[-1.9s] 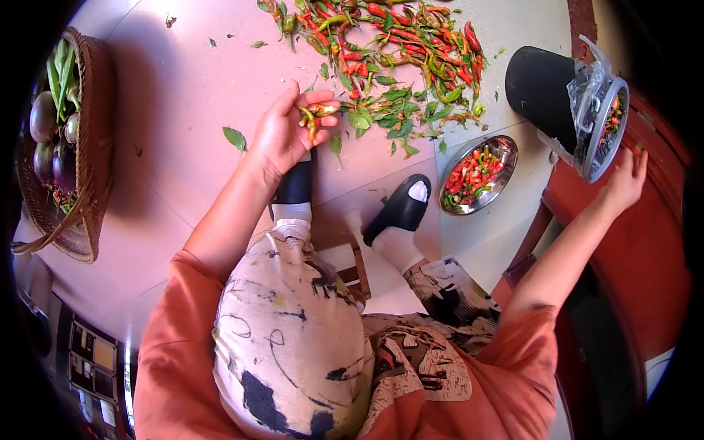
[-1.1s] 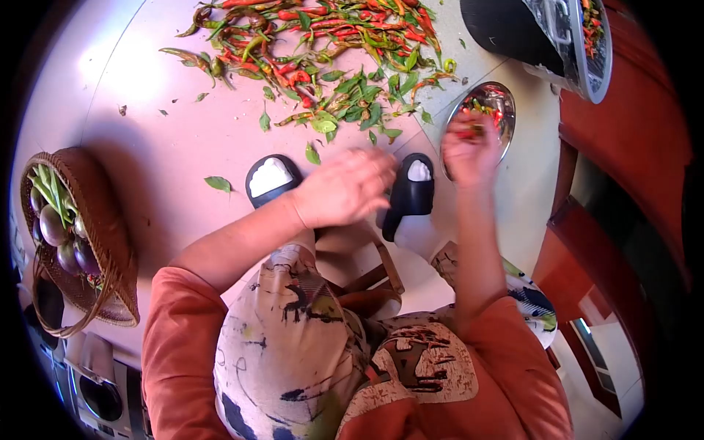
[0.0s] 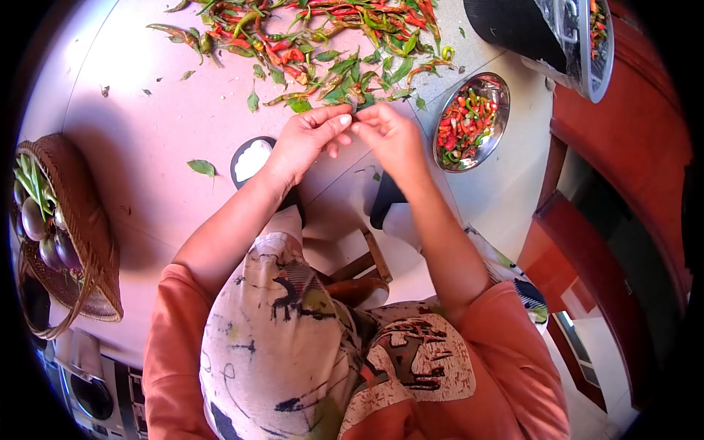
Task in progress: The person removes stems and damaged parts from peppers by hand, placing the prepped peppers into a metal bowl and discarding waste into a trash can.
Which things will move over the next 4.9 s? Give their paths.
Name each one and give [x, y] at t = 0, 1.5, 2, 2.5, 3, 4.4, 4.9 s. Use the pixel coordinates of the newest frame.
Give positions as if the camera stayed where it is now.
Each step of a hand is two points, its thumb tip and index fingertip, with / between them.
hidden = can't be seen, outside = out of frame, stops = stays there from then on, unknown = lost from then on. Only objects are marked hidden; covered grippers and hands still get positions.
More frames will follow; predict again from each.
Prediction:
small green and red pepper: [353, 115] [333, 133] [326, 126] [339, 136] [306, 150] hidden hidden
left hand: [342, 115]/[351, 113] [329, 122]/[328, 125] [323, 114]/[324, 111] [314, 123]/[327, 127] [301, 136]/[314, 136] [319, 141]/[324, 141] [321, 146]/[324, 147]
right hand: [355, 125]/[360, 117] [337, 132]/[338, 133] [336, 121]/[330, 125] [345, 152]/[332, 143] [349, 91]/[358, 81] [341, 126]/[338, 130] [336, 134]/[333, 139]

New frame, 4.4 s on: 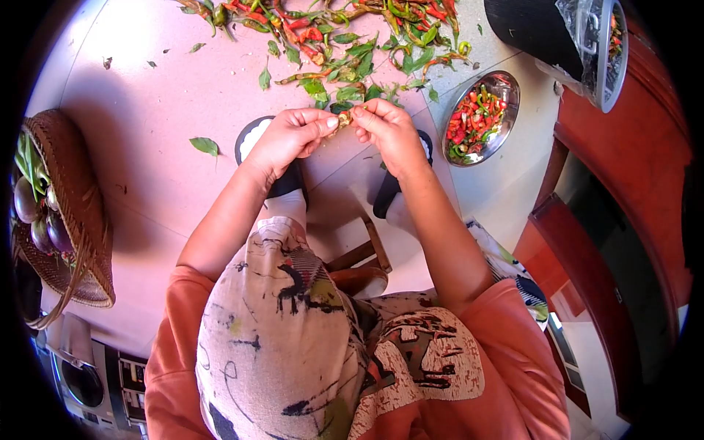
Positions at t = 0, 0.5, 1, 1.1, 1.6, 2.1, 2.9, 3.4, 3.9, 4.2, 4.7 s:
thin yellow-green pepper: hidden hidden [400, 60] [399, 63] [347, 100] [353, 108] hidden hidden hidden hidden hidden
long green and orange pepper: [301, 77] [301, 77] [301, 77] [301, 77] [301, 77] [301, 77] [295, 75] [310, 68] [302, 107] [301, 89] [289, 89]
left hand: [334, 123]/[339, 124] [336, 130]/[337, 131] [330, 116]/[326, 111] [334, 106]/[333, 106] [330, 91]/[341, 74] [334, 109]/[337, 100] [275, 97]/[284, 101] [296, 99]/[312, 103] [288, 82]/[304, 83] [288, 81]/[301, 70] [283, 87]/[293, 76]
right hand: [358, 110]/[354, 114] [351, 118]/[347, 123] [395, 67]/[403, 59] [393, 74]/[398, 66] [352, 110]/[356, 97] [344, 118]/[348, 117] [324, 74]/[323, 69] [317, 75]/[318, 64] [308, 97]/[303, 91] [312, 102]/[307, 84] [305, 103]/[310, 87]

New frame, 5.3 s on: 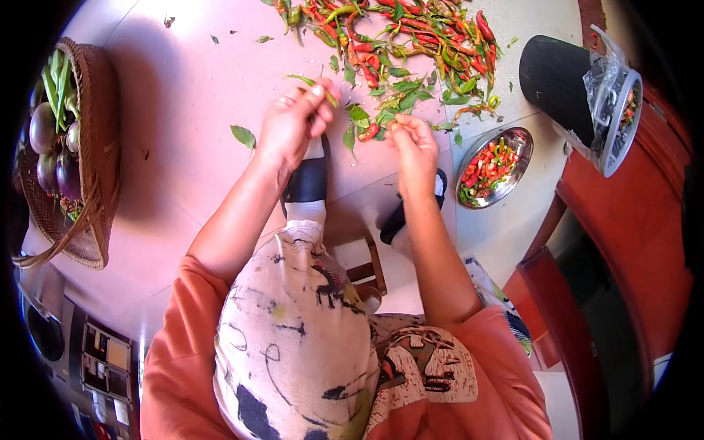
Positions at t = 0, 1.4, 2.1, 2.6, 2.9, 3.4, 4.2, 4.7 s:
long green and orange pepper: [315, 87] [363, 126] hidden hidden hidden hidden hidden hidden
withered orange-green pepper: hidden [408, 98] [375, 115] [369, 113] [371, 115] [359, 129] [376, 118] [364, 121]
left hand: [319, 85]/[329, 83] [370, 136]/[373, 139] [368, 110]/[377, 109] [353, 104]/[367, 98] [356, 108]/[369, 104] [352, 110]/[372, 118] [355, 111]/[368, 111] [362, 120]/[364, 121]
right hand: [396, 126]/[394, 119] [411, 104]/[406, 99] [382, 132]/[387, 118] [380, 129]/[383, 116] [384, 127]/[390, 125] [400, 124]/[389, 106] [379, 119]/[377, 109] [366, 123]/[370, 121]

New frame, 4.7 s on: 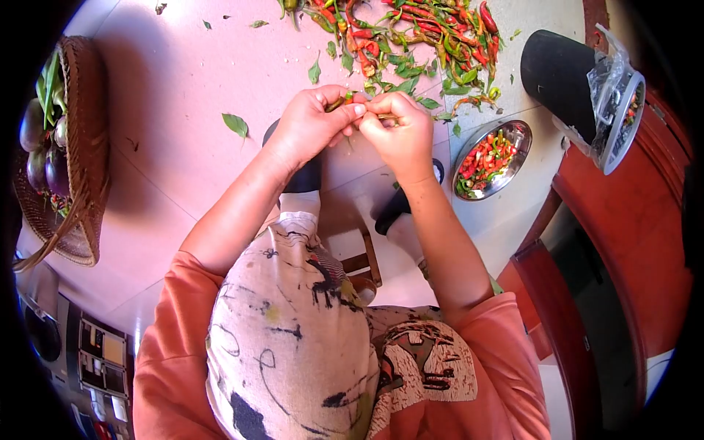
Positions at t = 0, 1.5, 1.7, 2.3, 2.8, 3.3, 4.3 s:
pointed red pepper: hidden hidden hidden [402, 88] [397, 117] [379, 139] hidden
left hand: [361, 108]/[363, 109] [541, 196]/[544, 191] [470, 170]/[471, 170] [369, 111]/[368, 106] [381, 103]/[389, 98] [381, 129]/[382, 129] [339, 125]/[352, 128]
right hand: [364, 111]/[369, 109] [537, 174]/[540, 156] [453, 100]/[454, 88] [409, 101]/[403, 91] [400, 126]/[406, 111] [380, 143]/[385, 143] [648, 163]/[657, 161]

